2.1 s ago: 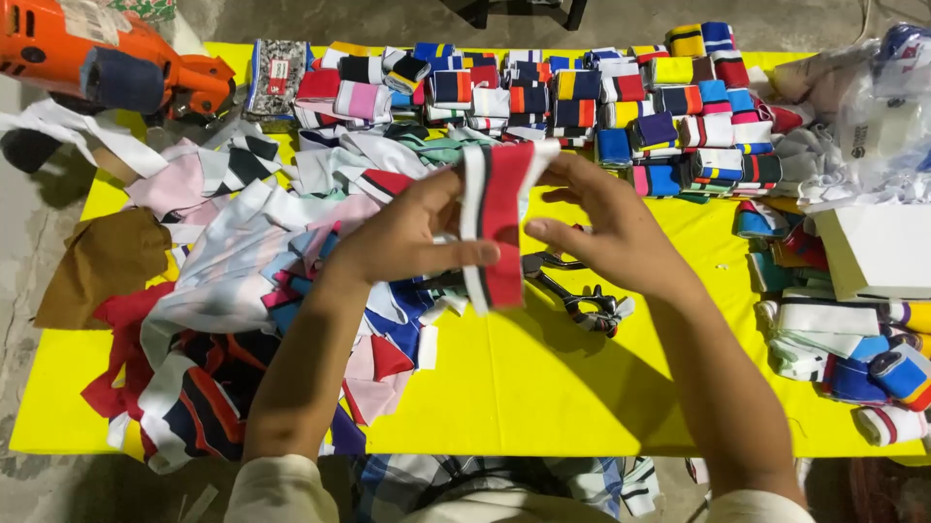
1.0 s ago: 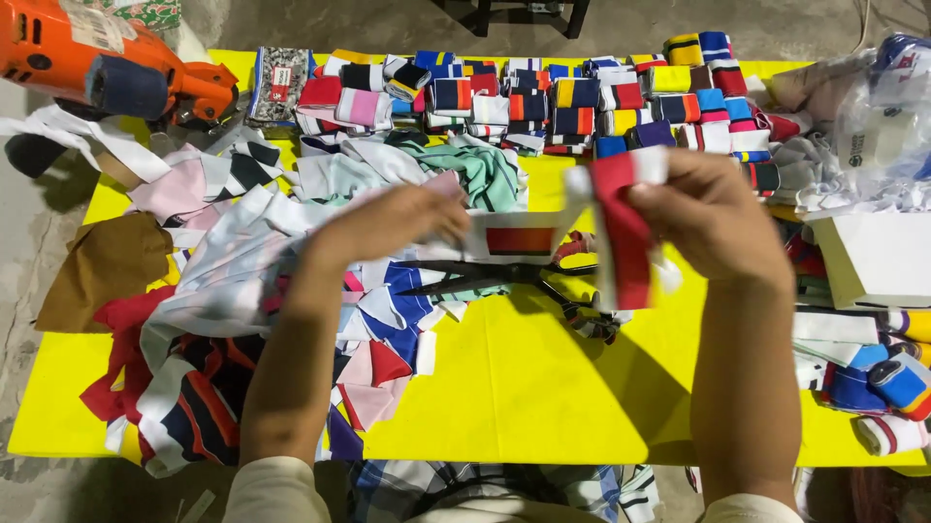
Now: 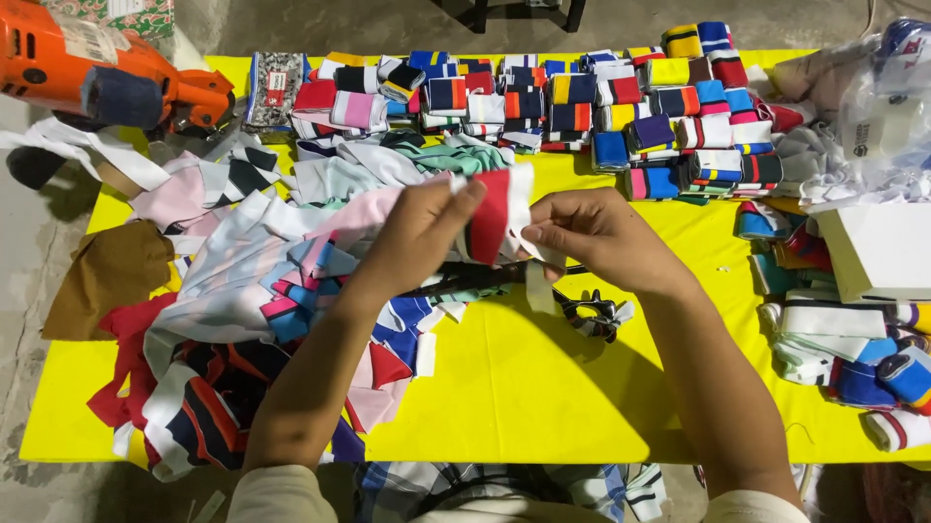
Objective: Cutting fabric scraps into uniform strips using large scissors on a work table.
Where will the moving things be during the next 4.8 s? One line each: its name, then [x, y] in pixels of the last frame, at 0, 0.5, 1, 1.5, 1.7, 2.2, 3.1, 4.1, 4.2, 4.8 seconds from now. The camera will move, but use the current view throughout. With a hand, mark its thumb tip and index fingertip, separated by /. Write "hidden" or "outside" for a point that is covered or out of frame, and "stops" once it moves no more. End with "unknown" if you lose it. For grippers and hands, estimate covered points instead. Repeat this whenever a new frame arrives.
red, white and black striped fabric strip: [490, 215] [391, 152] [420, 174] [415, 171] [416, 172] [414, 168] [367, 139] [419, 138] [430, 139] [422, 132]
large black scissors with cloth-wrapped handles: [518, 273] [518, 273] [518, 273] [518, 273] [518, 273] [527, 246] [479, 222] [497, 222] stops
left hand: [482, 187]/[454, 247] [355, 105]/[377, 110] [414, 159]/[414, 143] [421, 162]/[415, 139] [420, 163]/[413, 140] [415, 154]/[412, 136] [375, 132]/[349, 97] [444, 193]/[441, 149] [456, 206]/[465, 169] [401, 111]/[412, 95]
right hand: [534, 238]/[509, 230] [577, 187]/[565, 169] [569, 286]/[550, 249] [588, 312]/[542, 246] [584, 307]/[542, 250] [611, 291]/[565, 239] [521, 297]/[491, 257] [521, 312]/[499, 245] [521, 312]/[501, 239] [520, 319]/[499, 246]

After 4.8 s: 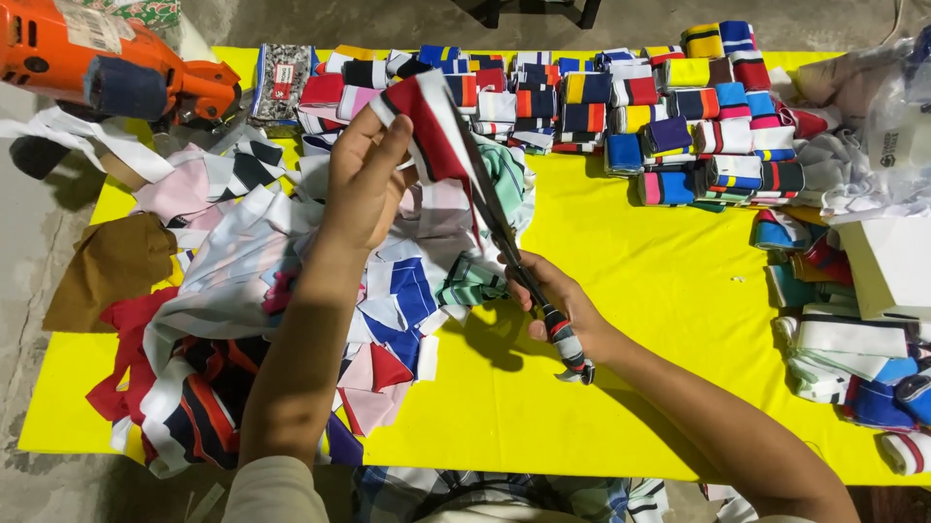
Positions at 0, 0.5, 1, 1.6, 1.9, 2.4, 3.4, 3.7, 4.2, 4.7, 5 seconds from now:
left hand: [408, 116]/[420, 99] [448, 153]/[408, 94] [461, 190]/[430, 119] [456, 185]/[429, 116] [454, 186]/[426, 119] [463, 182]/[433, 109] [467, 198]/[442, 138] [473, 192]/[445, 140] [465, 194]/[441, 148] [468, 195]/[443, 136] [469, 197]/[444, 137]
right hand: [525, 332]/[505, 254] [520, 334]/[505, 255] [514, 324]/[503, 261] [515, 322]/[505, 262] [512, 322]/[504, 266] [514, 329]/[504, 271] [510, 325]/[502, 276] [508, 322]/[501, 280] stops

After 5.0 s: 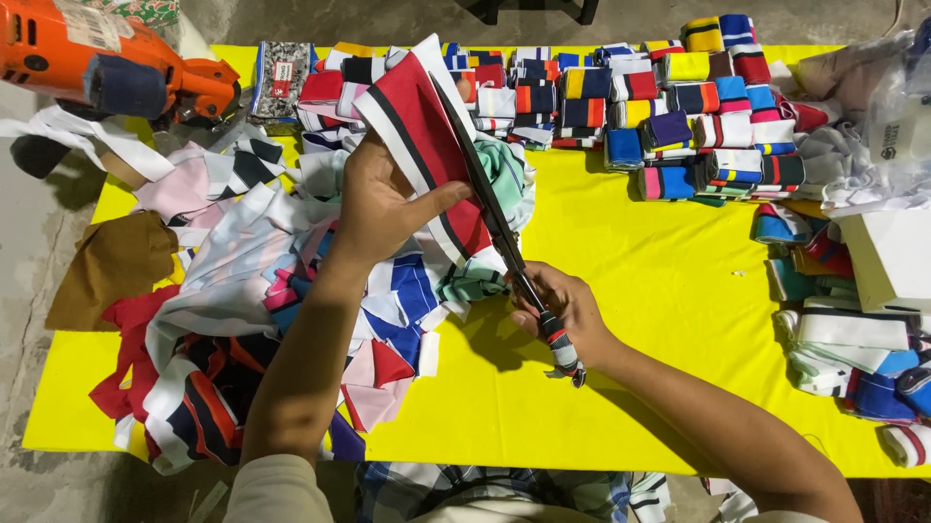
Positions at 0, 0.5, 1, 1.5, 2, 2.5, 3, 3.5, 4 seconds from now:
red, white and black striped fabric strip: [425, 144] [426, 146] [426, 146] [350, 107] [487, 215] [493, 221] [493, 234] [493, 230] [434, 230]
large black scissors with cloth-wrapped handles: [503, 241] [504, 242] [503, 242] [572, 293] [546, 303] stops
left hand: [469, 191]/[443, 130] [469, 188]/[448, 135] [469, 191]/[446, 135] [401, 137]/[341, 41] [495, 271]/[493, 209] [462, 180]/[481, 183] [472, 185]/[478, 199] [473, 172]/[477, 189] [395, 167]/[405, 173]
right hand: [510, 311]/[502, 278] [511, 313]/[503, 282] [511, 310]/[502, 279] [609, 367]/[599, 291] [527, 250]/[527, 165] [518, 218]/[505, 217] [523, 224]/[512, 219] [523, 204]/[520, 211] [584, 187]/[584, 205]

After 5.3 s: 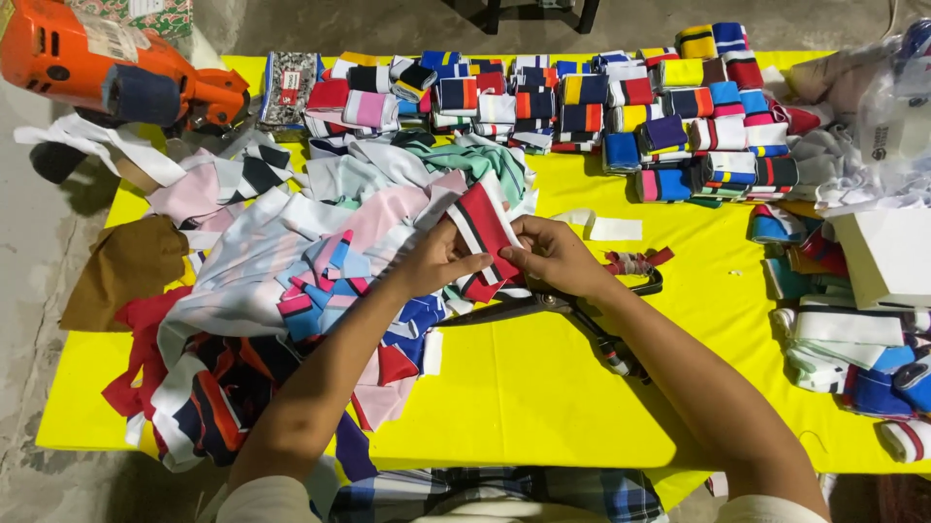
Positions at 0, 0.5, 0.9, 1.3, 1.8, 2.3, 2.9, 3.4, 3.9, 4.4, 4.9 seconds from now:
red, white and black striped fabric strip: [484, 232] [441, 219] [471, 206] [523, 206] [484, 199] [482, 207] [481, 203] [489, 255] [510, 240] [499, 241] [462, 241]
left hand: [488, 264]/[494, 227] [406, 179]/[411, 169] [415, 174]/[416, 208] [438, 186]/[431, 232] [428, 188]/[436, 200] [402, 176]/[393, 158] [486, 250]/[466, 252] [465, 216]/[436, 235] [500, 267]/[472, 262] [495, 289]/[472, 254] [439, 204]/[436, 205]
right hand: [502, 252]/[495, 245] [501, 266]/[502, 269] [542, 221]/[539, 225] [553, 194]/[539, 166] [539, 213]/[525, 187] [529, 222]/[517, 205] [519, 256]/[493, 227] [513, 260]/[489, 248] [526, 250]/[504, 199] [523, 259]/[497, 212] [518, 272]/[486, 254]

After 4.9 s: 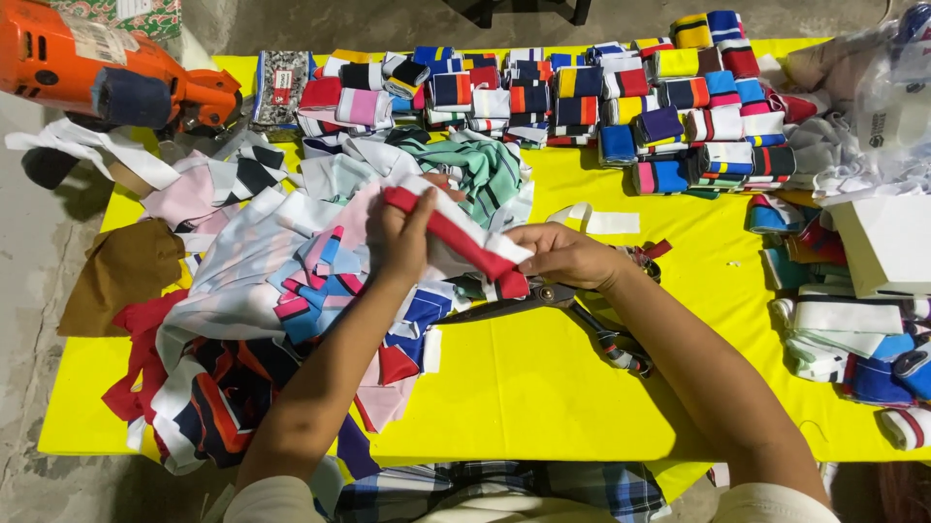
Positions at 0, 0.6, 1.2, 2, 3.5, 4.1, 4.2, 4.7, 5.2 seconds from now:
red, white and black striped fabric strip: [458, 235] [483, 197] [497, 211] [504, 219] [477, 235] [482, 222] [477, 223] [466, 227] [463, 224]
large black scissors with cloth-wrapped handles: [548, 295] [548, 295] [548, 295] [548, 295] [548, 295] [548, 295] [548, 295] [548, 295] [519, 301]
left hand: [434, 199]/[431, 200] [414, 185]/[427, 174] [407, 183]/[418, 234] [489, 254]/[501, 206] [450, 204]/[448, 246] [491, 241]/[475, 254] [491, 238]/[471, 252] [438, 191]/[436, 180] [436, 190]/[434, 175]
right hand: [515, 265]/[482, 248] [533, 228]/[514, 190] [532, 231]/[513, 201] [525, 225]/[507, 187] [508, 238]/[496, 229] [503, 242]/[492, 238] [501, 245]/[490, 241] [532, 288]/[531, 225] [550, 304]/[522, 275]

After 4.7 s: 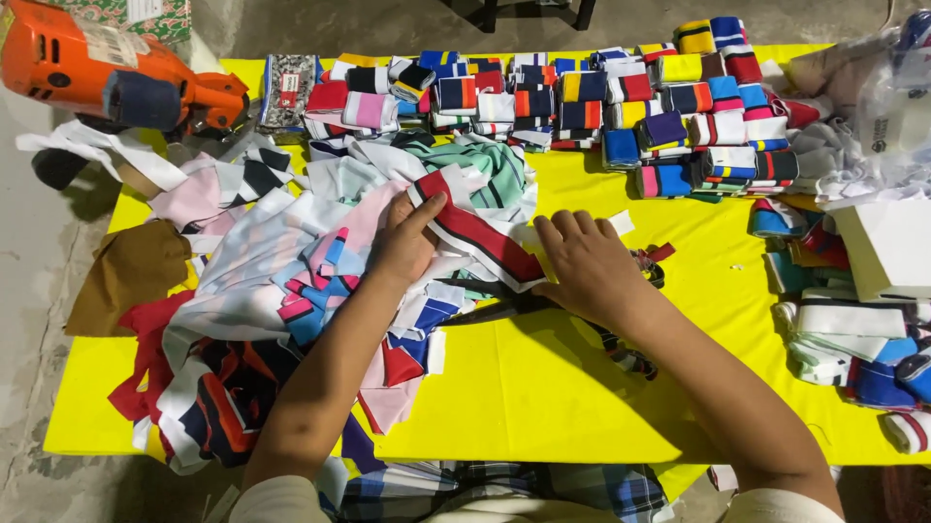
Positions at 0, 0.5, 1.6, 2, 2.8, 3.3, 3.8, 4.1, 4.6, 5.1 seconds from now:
red, white and black striped fabric strip: [473, 230] [469, 226] [489, 228] [523, 209] [444, 194] [405, 167] [363, 150] [344, 137] [348, 133] [346, 121]
large black scissors with cloth-wrapped handles: [535, 301] [527, 302] [601, 262] [569, 256] [489, 229] [505, 194] [521, 216] [508, 243] [495, 253] [492, 242]
left hand: [445, 194]/[443, 183] [443, 193]/[441, 178] [479, 202]/[479, 208] [565, 215]/[517, 225] [468, 136]/[455, 173] [369, 91]/[387, 109] [345, 97]/[334, 77] [319, 93]/[312, 66] [327, 92]/[320, 66] [351, 101]/[327, 60]
right hand: [537, 291]/[537, 228] [555, 307]/[527, 278] [570, 285]/[550, 260] [549, 278]/[525, 243] [514, 323]/[476, 257] [517, 297]/[502, 237] [572, 309]/[536, 299] [569, 324]/[521, 282] [542, 329]/[516, 290] [532, 323]/[507, 278]

